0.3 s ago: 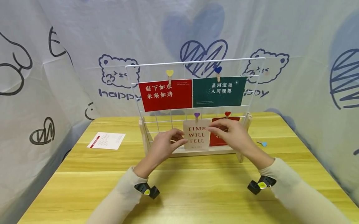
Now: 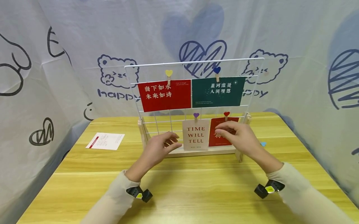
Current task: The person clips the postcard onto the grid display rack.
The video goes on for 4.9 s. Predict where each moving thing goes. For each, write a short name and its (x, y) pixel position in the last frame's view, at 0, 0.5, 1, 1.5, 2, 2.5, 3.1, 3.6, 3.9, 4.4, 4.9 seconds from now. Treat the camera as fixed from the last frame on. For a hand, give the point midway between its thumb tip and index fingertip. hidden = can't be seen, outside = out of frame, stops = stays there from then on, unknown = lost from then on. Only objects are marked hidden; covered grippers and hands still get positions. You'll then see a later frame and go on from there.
left hand: (179, 141) (168, 144) (156, 145) (141, 146) (127, 141) (120, 138) (115, 136) (112, 136) (110, 136) stops
right hand: (213, 130) (228, 129) (246, 125) (252, 127) (253, 131) (254, 135) (254, 137) (254, 140) stops

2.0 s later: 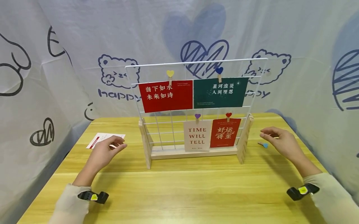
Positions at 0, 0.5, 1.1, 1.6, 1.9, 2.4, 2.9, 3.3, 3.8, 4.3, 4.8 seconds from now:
white postcard with red stripe: (105, 139) (105, 139) (105, 139) (110, 142) (110, 142) (110, 140) (109, 140) (110, 142) (110, 143) (110, 143) (108, 145)
left hand: (127, 142) (121, 139) (116, 137) (113, 136) (111, 136) (110, 137) (110, 136) (110, 137) (110, 140) (110, 138) (106, 140)
right hand: (255, 132) (256, 136) (256, 138) (256, 141) stops

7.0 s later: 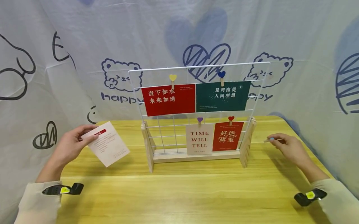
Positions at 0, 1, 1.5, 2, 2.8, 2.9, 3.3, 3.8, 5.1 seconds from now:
white postcard with red stripe: (106, 144) (128, 143) (137, 142) (147, 142) (159, 140) (160, 140) (163, 138) (166, 138) (170, 137)
light blue heart clothespin: (270, 140) (268, 135) (265, 133) (259, 133) (244, 130) (242, 130) (234, 129) (223, 128) (193, 125)
left hand: (101, 131) (123, 130) (134, 130) (143, 130) (155, 127) (156, 127) (160, 129) (163, 129) (166, 126)
right hand: (263, 137) (263, 131) (261, 130) (255, 130) (242, 128) (240, 127) (232, 127) (221, 126) (192, 122)

